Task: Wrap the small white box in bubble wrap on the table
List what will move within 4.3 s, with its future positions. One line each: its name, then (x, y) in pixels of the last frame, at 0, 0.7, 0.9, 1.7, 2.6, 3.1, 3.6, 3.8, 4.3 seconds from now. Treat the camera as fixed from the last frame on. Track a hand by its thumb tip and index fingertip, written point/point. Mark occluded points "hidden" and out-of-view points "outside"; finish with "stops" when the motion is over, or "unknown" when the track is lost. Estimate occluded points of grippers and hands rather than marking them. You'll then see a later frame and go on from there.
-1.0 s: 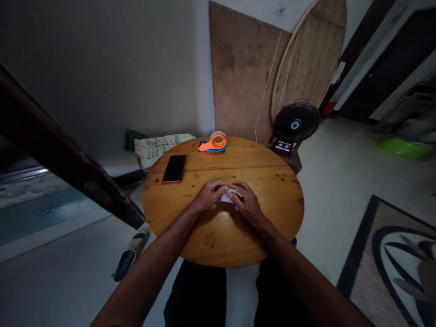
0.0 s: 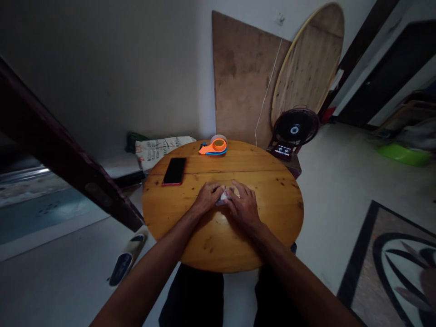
left hand: (225, 187)/(223, 197) (225, 188)/(226, 188) (225, 188)/(225, 186) (226, 189)/(225, 182) (227, 186)/(224, 176) stops
right hand: (227, 199)/(225, 191) (227, 199)/(231, 183) (228, 200)/(228, 190) (233, 181)/(231, 177) (230, 186)/(227, 187) (227, 192)/(224, 189) (230, 197)/(227, 192) stops

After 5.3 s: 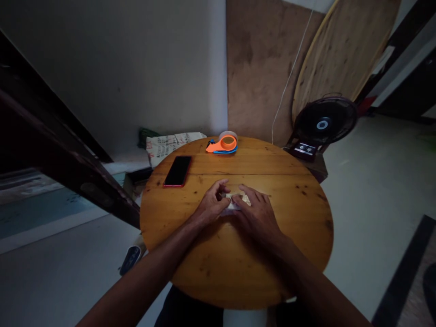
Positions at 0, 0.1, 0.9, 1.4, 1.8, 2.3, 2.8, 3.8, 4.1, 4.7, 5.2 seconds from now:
left hand: (232, 200)/(229, 182) (230, 198)/(227, 181) (231, 197)/(229, 183) (231, 198)/(229, 183) (232, 198)/(229, 183) (231, 198)/(229, 183) (232, 198)/(229, 182) (227, 194)/(225, 181) (219, 187)/(218, 180) (213, 188)/(214, 181) (207, 187)/(210, 182)
right hand: (237, 209)/(234, 198) (236, 209)/(234, 198) (236, 209)/(235, 196) (237, 209)/(236, 200) (237, 208)/(233, 199) (237, 211)/(236, 197) (237, 213)/(235, 196) (241, 208)/(239, 194) (246, 205)/(243, 192) (268, 208)/(263, 205) (264, 214)/(259, 214)

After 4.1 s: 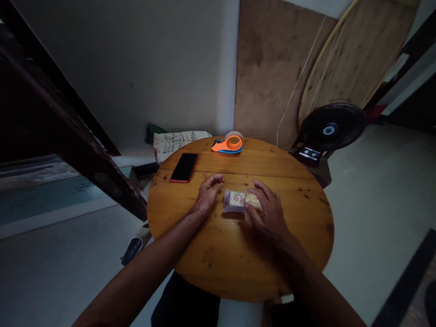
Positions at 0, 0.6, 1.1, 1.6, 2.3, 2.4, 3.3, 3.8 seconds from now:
left hand: (224, 184)/(224, 178) (218, 185)/(220, 179) (212, 184)/(216, 180) stops
right hand: (249, 203)/(248, 191) (271, 207)/(266, 205) (266, 214)/(261, 213) (268, 216)/(263, 215) (292, 264)/(283, 253) (293, 262)/(283, 252) (286, 261)/(278, 246) (282, 245)/(276, 235)

